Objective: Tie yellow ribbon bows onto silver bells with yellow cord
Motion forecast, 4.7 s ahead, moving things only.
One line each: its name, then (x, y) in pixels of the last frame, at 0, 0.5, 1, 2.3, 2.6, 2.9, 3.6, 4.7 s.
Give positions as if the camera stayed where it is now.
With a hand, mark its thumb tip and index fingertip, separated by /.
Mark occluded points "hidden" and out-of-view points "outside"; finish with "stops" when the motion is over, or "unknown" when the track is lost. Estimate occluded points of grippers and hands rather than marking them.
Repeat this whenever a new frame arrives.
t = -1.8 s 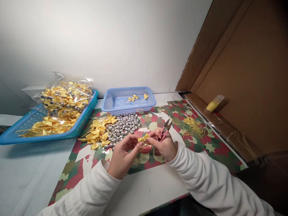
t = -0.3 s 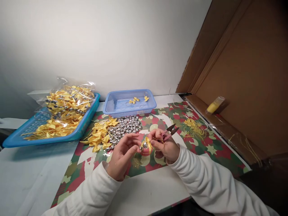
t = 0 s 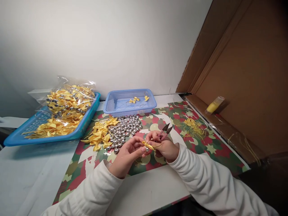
pink thread snips: (165, 131) (164, 136) (164, 129) (165, 130) (169, 123) (155, 131) (164, 128) (164, 128)
yellow bow with bell attached: (148, 146) (144, 141) (145, 143) (145, 142) (141, 137) (136, 115) (137, 106) (137, 106)
left hand: (147, 147)/(145, 143) (144, 142)/(141, 136) (146, 144)/(144, 140) (142, 142)/(141, 140) (137, 138)/(136, 138) (133, 115)/(132, 115) (137, 145)/(136, 146) (144, 145)/(141, 153)
right hand: (147, 143)/(159, 143) (147, 143)/(162, 144) (148, 140)/(161, 140) (148, 139)/(161, 142) (158, 125)/(161, 134) (157, 132)/(160, 133) (149, 147)/(150, 144) (145, 142)/(147, 144)

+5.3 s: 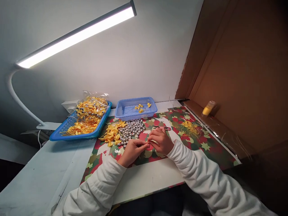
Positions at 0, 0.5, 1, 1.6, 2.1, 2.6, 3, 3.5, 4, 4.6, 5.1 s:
yellow cord piece: (147, 146) (145, 149) (146, 144) (146, 145) (145, 146) (145, 146) (144, 145) (144, 146) (145, 140) (146, 139) (146, 142)
left hand: (151, 145)/(150, 148) (147, 141)/(146, 146) (146, 141)/(144, 149) (146, 143)/(143, 150) (146, 144)/(142, 148) (146, 144)/(144, 148) (146, 142)/(144, 147) (147, 141)/(143, 148) (142, 137)/(139, 145) (141, 136)/(138, 144) (147, 141)/(145, 149)
right hand: (148, 140)/(149, 144) (145, 143)/(150, 144) (146, 141)/(150, 143) (147, 141)/(150, 142) (147, 141)/(149, 143) (146, 140)/(147, 144) (146, 142)/(145, 142) (147, 140)/(148, 143) (149, 137)/(150, 141) (153, 135)/(149, 138) (147, 143)/(148, 147)

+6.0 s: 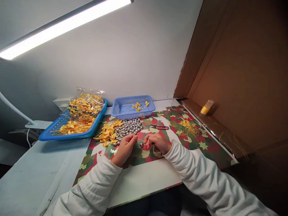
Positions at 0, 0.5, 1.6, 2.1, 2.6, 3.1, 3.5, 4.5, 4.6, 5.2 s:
yellow cord piece: (143, 142) (142, 142) (142, 140) (144, 138) (145, 142) (147, 146) (143, 140) (145, 136) (145, 136) (152, 131)
left hand: (138, 136)/(134, 143) (136, 135)/(133, 142) (136, 133)/(131, 140) (130, 130)/(125, 137) (149, 156)/(147, 163) (142, 144)/(142, 152) (134, 134)/(134, 142) (135, 134)/(134, 142) (136, 135)/(135, 142) (108, 134)/(106, 131)
right hand: (149, 142)/(149, 148) (149, 141)/(148, 147) (150, 139)/(149, 144) (154, 130)/(154, 136) (140, 143)/(137, 146) (146, 133)/(148, 134) (149, 130)/(150, 132) (153, 128)/(154, 130) (152, 129)/(152, 131) (159, 124)/(159, 126)

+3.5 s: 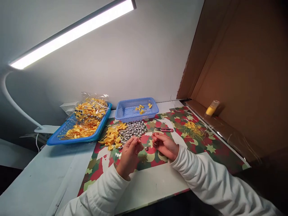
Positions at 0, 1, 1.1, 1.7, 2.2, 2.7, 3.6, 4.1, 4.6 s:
yellow cord piece: (148, 143) (150, 139) (150, 139) (157, 134) (156, 134) (152, 140) hidden hidden hidden
yellow ribbon bow: hidden hidden hidden hidden (111, 135) (135, 139) (147, 140) (145, 140) (146, 143)
left hand: (139, 137)/(139, 145) (140, 138)/(139, 145) (141, 138)/(140, 145) (113, 137)/(111, 134) (113, 137)/(109, 132) (135, 139)/(134, 139) (148, 143)/(141, 142) (144, 141)/(138, 145) (145, 143)/(143, 140)
right hand: (154, 133)/(155, 135) (158, 131)/(159, 132) (157, 132)/(157, 134) (164, 127)/(164, 129) (162, 128)/(162, 129) (156, 134)/(154, 137) (151, 139)/(149, 140) (150, 143)/(147, 143) (149, 145)/(147, 145)

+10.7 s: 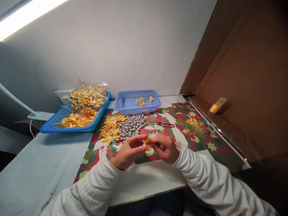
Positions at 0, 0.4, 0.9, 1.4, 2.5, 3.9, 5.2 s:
yellow cord piece: hidden hidden hidden hidden hidden (148, 138) (168, 128)
yellow ribbon bow: (146, 142) (146, 142) (146, 142) (146, 142) (148, 142) (145, 138) (156, 139)
left hand: (147, 148)/(146, 138) (147, 148)/(146, 138) (147, 148)/(146, 138) (147, 149)/(146, 138) (148, 150)/(147, 140) (149, 141)/(148, 133) (145, 144)/(147, 138)
right hand: (151, 144)/(149, 147) (151, 144)/(149, 147) (151, 144)/(148, 147) (151, 144)/(148, 147) (151, 146)/(148, 149) (150, 141)/(149, 131) (182, 119)/(181, 120)

